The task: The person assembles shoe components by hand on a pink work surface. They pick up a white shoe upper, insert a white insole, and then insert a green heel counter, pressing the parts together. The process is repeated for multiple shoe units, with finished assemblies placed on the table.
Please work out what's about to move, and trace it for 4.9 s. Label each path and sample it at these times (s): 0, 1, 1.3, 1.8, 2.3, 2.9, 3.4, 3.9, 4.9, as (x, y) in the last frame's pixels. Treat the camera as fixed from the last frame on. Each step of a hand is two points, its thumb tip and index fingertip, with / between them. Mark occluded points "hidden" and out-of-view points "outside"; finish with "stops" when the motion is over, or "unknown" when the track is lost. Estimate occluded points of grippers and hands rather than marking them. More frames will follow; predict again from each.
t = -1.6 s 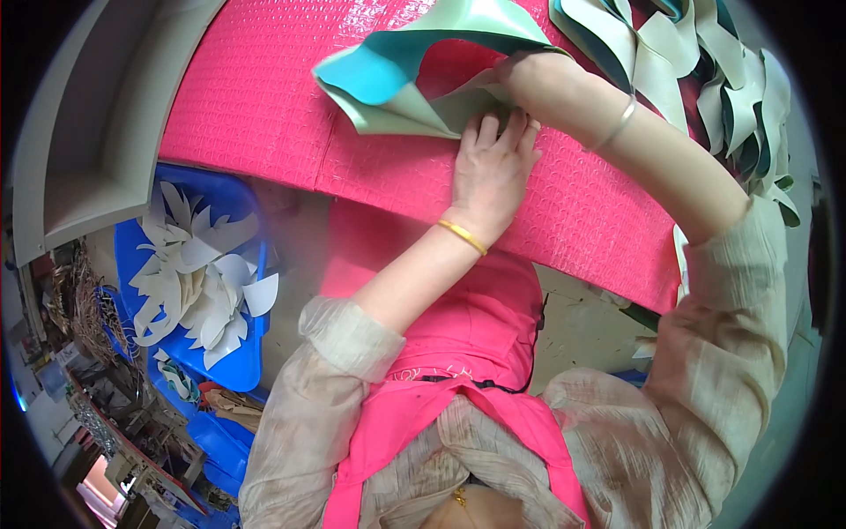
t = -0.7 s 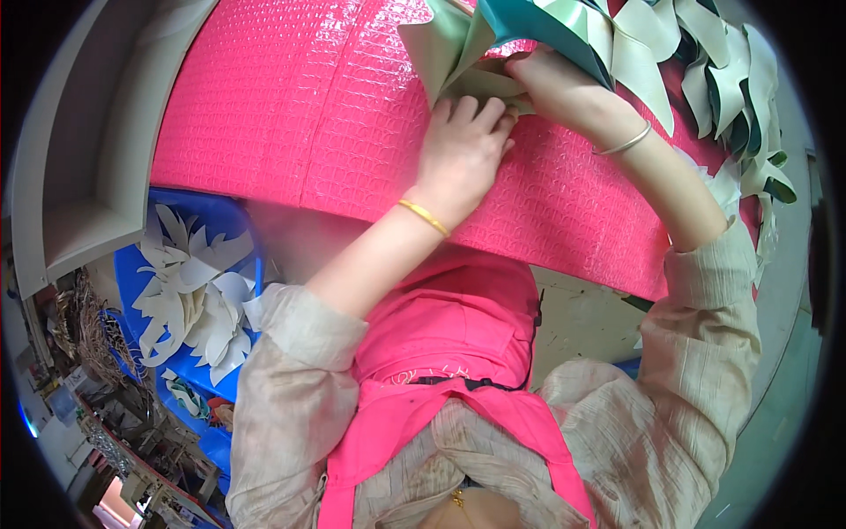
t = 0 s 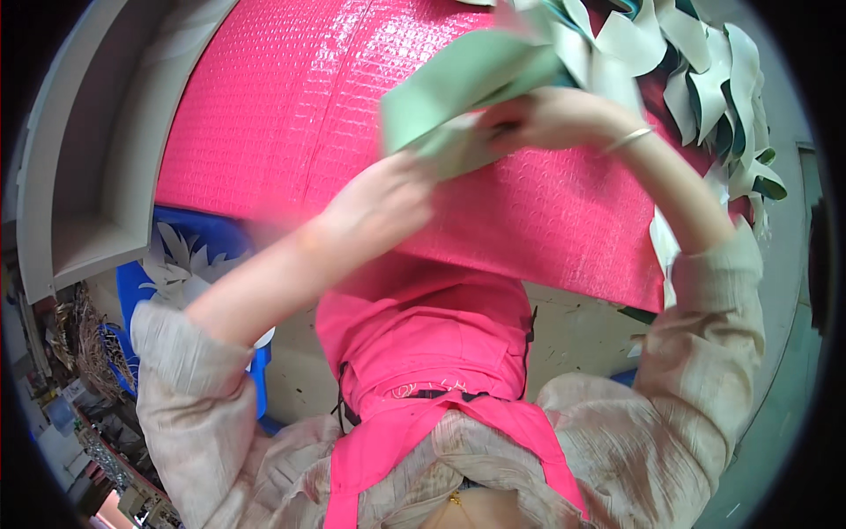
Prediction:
mint green shoe upper with teal lining: (465, 93) (428, 121) (440, 117) (415, 109) (413, 124) (431, 113) (433, 107) (448, 105) (443, 119)
left hand: (410, 200)/(411, 190) (414, 217)/(419, 192) (426, 212)/(433, 188) (403, 226)/(411, 196) (415, 231)/(416, 192) (448, 215)/(444, 176) (468, 200)/(460, 162) (496, 192)/(478, 143) (438, 244)/(439, 210)
right hand: (500, 143)/(490, 133) (439, 165)/(421, 144) (437, 176)/(425, 152) (439, 171)/(416, 138) (430, 160)/(411, 144) (444, 140)/(424, 127) (466, 136)/(435, 115) (466, 118)/(448, 102) (527, 204)/(516, 183)

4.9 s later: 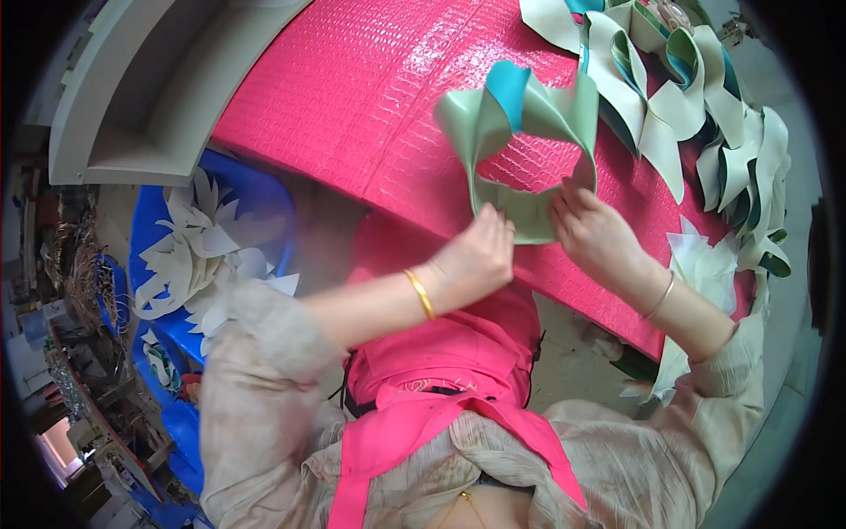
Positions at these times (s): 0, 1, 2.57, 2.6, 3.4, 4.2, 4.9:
mint green shoe upper with teal lining: (518, 139) (531, 159) (502, 150) (503, 137) (512, 150) (506, 211) (496, 201)
left hand: (487, 245)/(496, 215) (518, 261)/(533, 218) (502, 240)/(505, 214) (487, 241)/(487, 210) (509, 88)/(492, 82) (460, 203)/(469, 185) (479, 269)/(479, 253)
right hand: (569, 229)/(564, 210) (577, 273)/(579, 258) (585, 207)/(599, 167) (565, 193)/(576, 152) (559, 188)/(558, 174) (542, 195)/(530, 178) (517, 156)/(513, 118)

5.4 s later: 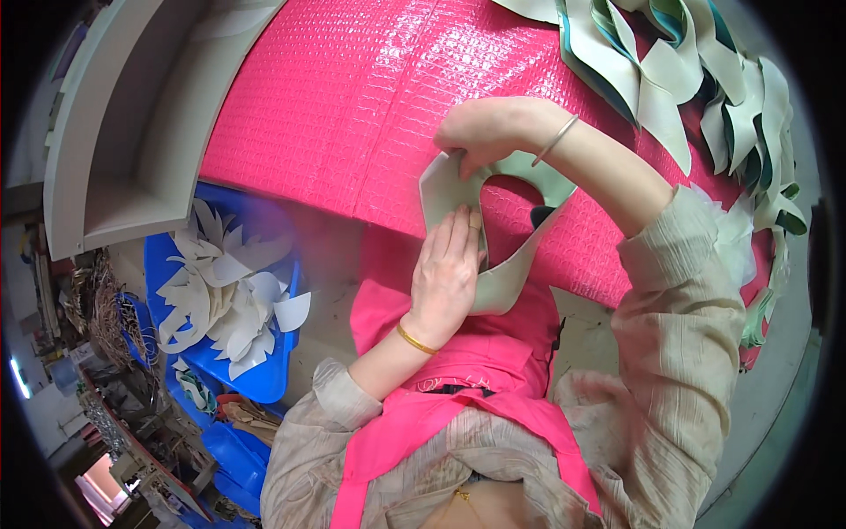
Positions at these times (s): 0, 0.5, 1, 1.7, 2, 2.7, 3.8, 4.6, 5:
mint green shoe upper with teal lining: (492, 212) (500, 221) (501, 211) (515, 191) (520, 209) (529, 206) (548, 185) (520, 211) (527, 194)
left hand: (476, 254)/(474, 214) (476, 219)/(478, 185) (489, 202)/(494, 168) (590, 318)/(580, 292) (496, 226)/(500, 188) (523, 195)/(525, 173) (539, 180)/(547, 160) (582, 153)/(580, 144) (515, 200)/(523, 168)
right hand: (471, 173)/(461, 155) (478, 162)/(468, 145) (506, 152)/(494, 129) (522, 165)/(515, 143) (519, 161)/(517, 139) (538, 147)/(538, 134) (579, 196)/(586, 176) (560, 206)/(566, 186) (554, 152)/(567, 147)

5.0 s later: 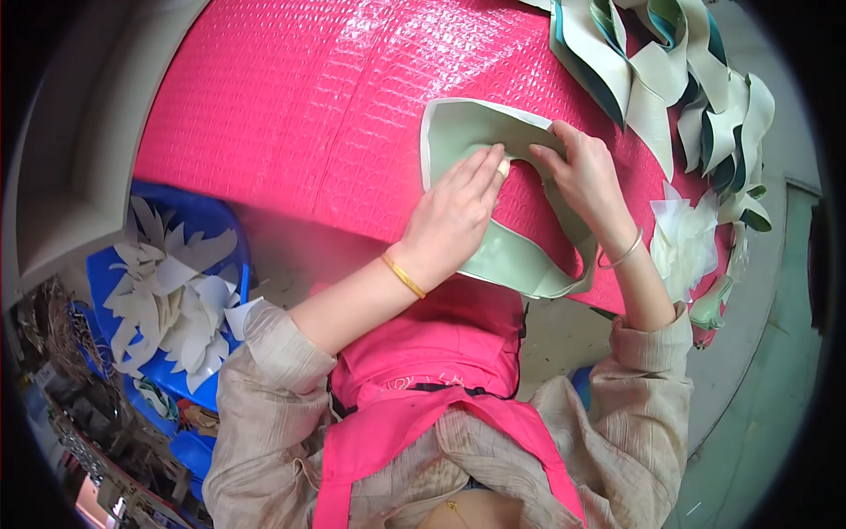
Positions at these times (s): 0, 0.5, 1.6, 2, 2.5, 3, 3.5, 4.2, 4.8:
mint green shoe upper with teal lining: (505, 192) (512, 191) (511, 179) (503, 186) (501, 189) (498, 182) (498, 185) (499, 184) (493, 147)
left hand: (492, 198)/(503, 165) (507, 183)/(514, 155) (523, 189)/(541, 162) (520, 186)/(544, 163) (518, 190)/(545, 170) (517, 192)/(543, 163) (485, 187)/(503, 145) (417, 236)/(438, 212) (457, 106)/(463, 104)
right hand: (536, 147)/(549, 143) (536, 139)/(555, 134) (581, 212)/(588, 160) (566, 232)/(549, 187) (563, 251)/(544, 213) (544, 248)/(544, 193) (531, 199)/(524, 143) (534, 163)/(528, 103) (611, 191)/(608, 156)

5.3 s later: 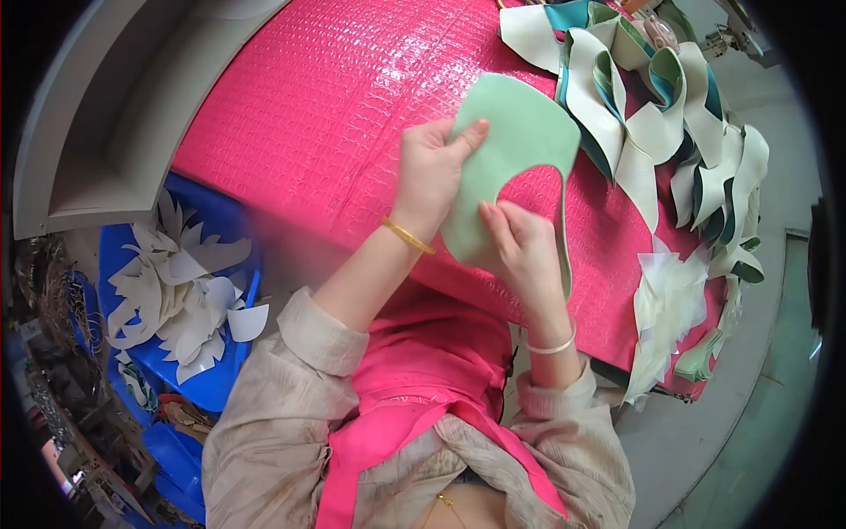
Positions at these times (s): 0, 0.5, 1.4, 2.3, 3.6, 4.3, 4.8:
mint green shoe upper with teal lining: (509, 165) (501, 190) (560, 237) (698, 359) (706, 358) stops
white shoe upper with green lining: (621, 143) (621, 143) (621, 143) (621, 143) (610, 106) (689, 204) (596, 260)
left hand: (490, 122)/(497, 132) (508, 109)/(511, 118) (465, 361)/(471, 342) (558, 357)/(561, 334) (597, 65)/(600, 36) (624, 130)/(644, 116) (598, 203)/(588, 217)
right hand: (486, 206)/(500, 230) (476, 344)/(487, 311) (629, 203)/(605, 205) (705, 339)/(696, 348) (618, 72)/(627, 63) (740, 252)/(753, 239) (557, 401)/(546, 383)

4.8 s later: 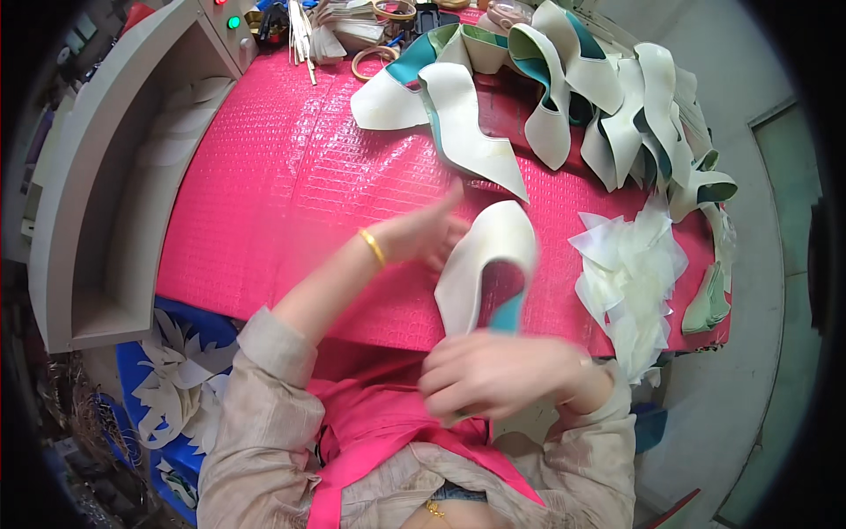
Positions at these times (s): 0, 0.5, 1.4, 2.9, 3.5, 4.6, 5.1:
white shoe upper with green lining: (486, 271) (421, 298) (408, 266) (412, 287) (371, 285) (394, 309) (397, 312)
translucent white toe insert: hidden hidden (598, 251) (450, 237) (422, 227) (395, 272) (401, 270)
left hand: (474, 218)/(486, 232) (378, 293)/(392, 265) (595, 316)/(594, 294) (391, 253)/(363, 240) (370, 319)/(358, 291) (367, 284)/(359, 295) (395, 313)/(407, 287)
right hand: (468, 414)/(448, 400) (468, 340)/(460, 319) (625, 261)/(623, 239) (465, 234)/(441, 237) (433, 288)/(443, 268) (424, 265)/(428, 283) (446, 306)/(457, 287)

